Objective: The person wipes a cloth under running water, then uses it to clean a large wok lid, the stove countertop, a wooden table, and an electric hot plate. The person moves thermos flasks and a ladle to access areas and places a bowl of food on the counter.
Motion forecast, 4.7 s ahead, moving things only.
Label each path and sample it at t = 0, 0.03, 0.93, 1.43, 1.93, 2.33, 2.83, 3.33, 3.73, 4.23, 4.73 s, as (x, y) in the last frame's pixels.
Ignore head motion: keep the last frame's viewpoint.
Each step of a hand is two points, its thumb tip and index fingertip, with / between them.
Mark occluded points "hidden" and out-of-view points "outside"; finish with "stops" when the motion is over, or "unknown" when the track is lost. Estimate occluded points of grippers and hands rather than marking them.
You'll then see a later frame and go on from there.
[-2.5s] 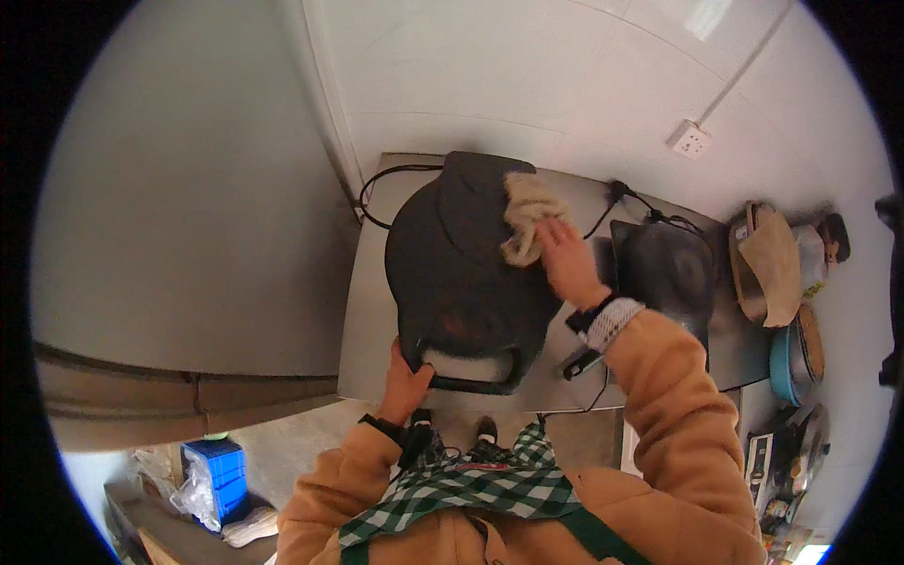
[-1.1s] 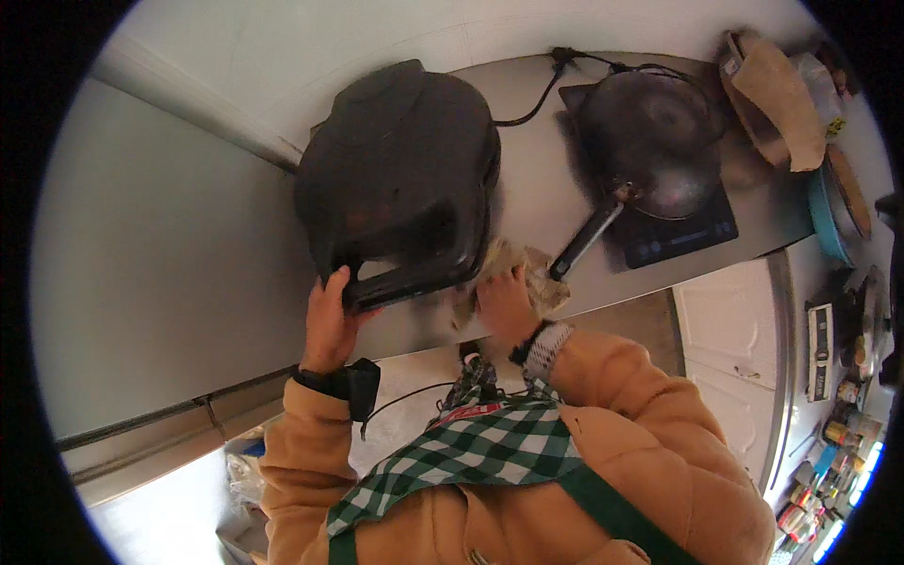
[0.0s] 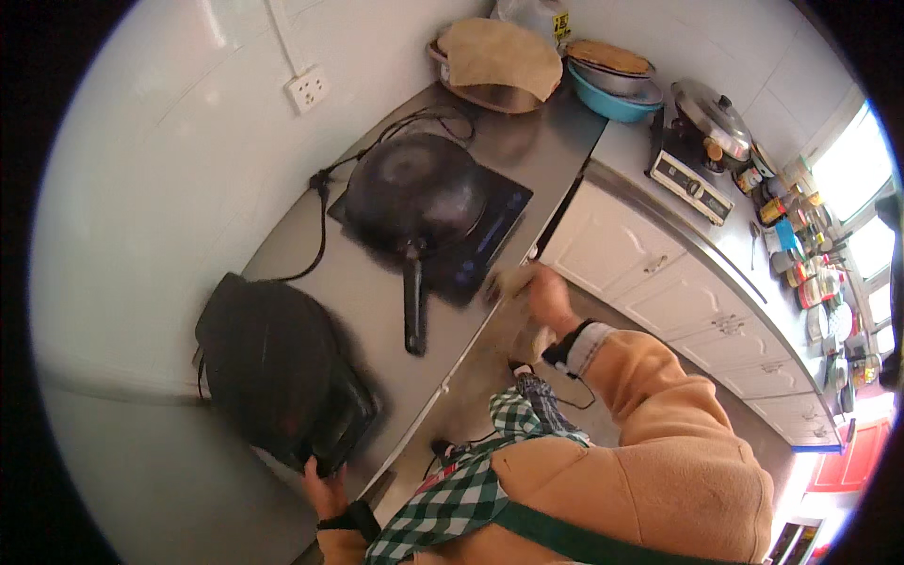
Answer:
beige cleaning cloth: (514, 285) (527, 256) (538, 138) (552, 140) (502, 165) (419, 140) (449, 146) (546, 163) (555, 140) (535, 197) (528, 228)
left hand: (312, 460)/(305, 447) (312, 460)/(305, 448) (412, 326)/(377, 317) (410, 308)/(392, 302) (422, 298)/(396, 295) (429, 300)/(396, 296) (425, 296)/(397, 292) (415, 300)/(395, 296) (416, 303)/(390, 293) (429, 280)/(418, 277) (428, 258)/(409, 256)
right hand: (522, 290)/(515, 278) (540, 259)/(536, 248) (542, 154)/(530, 136) (551, 164)/(538, 150) (516, 186)/(488, 181) (427, 156)/(402, 154) (474, 172)/(445, 165) (559, 186)/(540, 169) (554, 167)/(539, 149) (536, 240)/(523, 226) (521, 256)/(505, 246)

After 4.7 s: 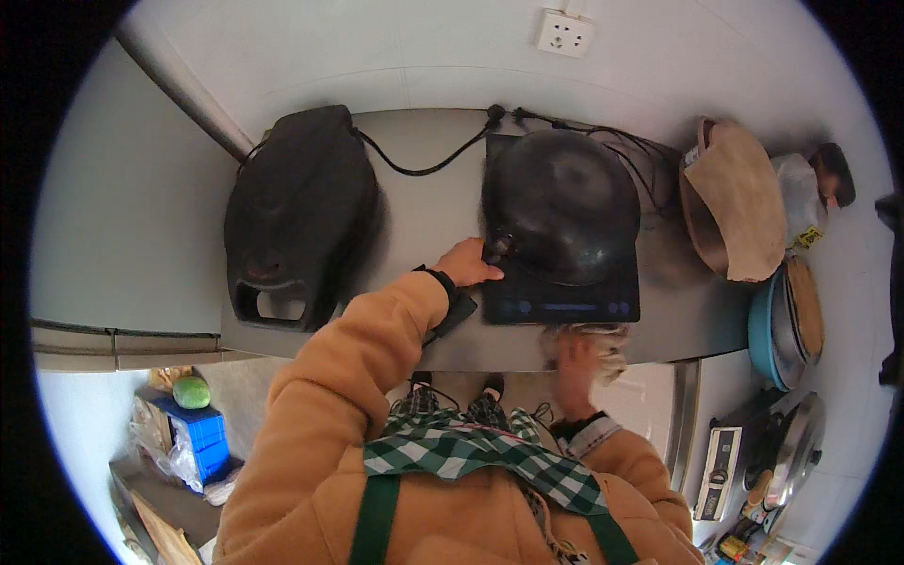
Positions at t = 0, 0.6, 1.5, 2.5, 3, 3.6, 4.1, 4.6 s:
beige cleaning cloth: (590, 349) (435, 199) (448, 349) (717, 386) (716, 327) (726, 357) (694, 394) (699, 516)
portable gas stove: (732, 463) (732, 463) (732, 463) (732, 463) (732, 463) (732, 463) (732, 463) (712, 457)
left hand: (497, 276)/(489, 254) (289, 323)/(288, 299) (362, 332)/(375, 313) (637, 410)/(647, 400) (618, 386)/(625, 379) (639, 379)/(646, 373) (684, 398)/(693, 388) (702, 394)/(713, 380)
right hand: (559, 360)/(559, 338) (443, 171)/(446, 148) (427, 384)/(428, 371) (695, 393)/(723, 387) (697, 319)/(713, 311) (716, 371)/(724, 370) (668, 422)/(681, 411) (712, 512)/(699, 510)

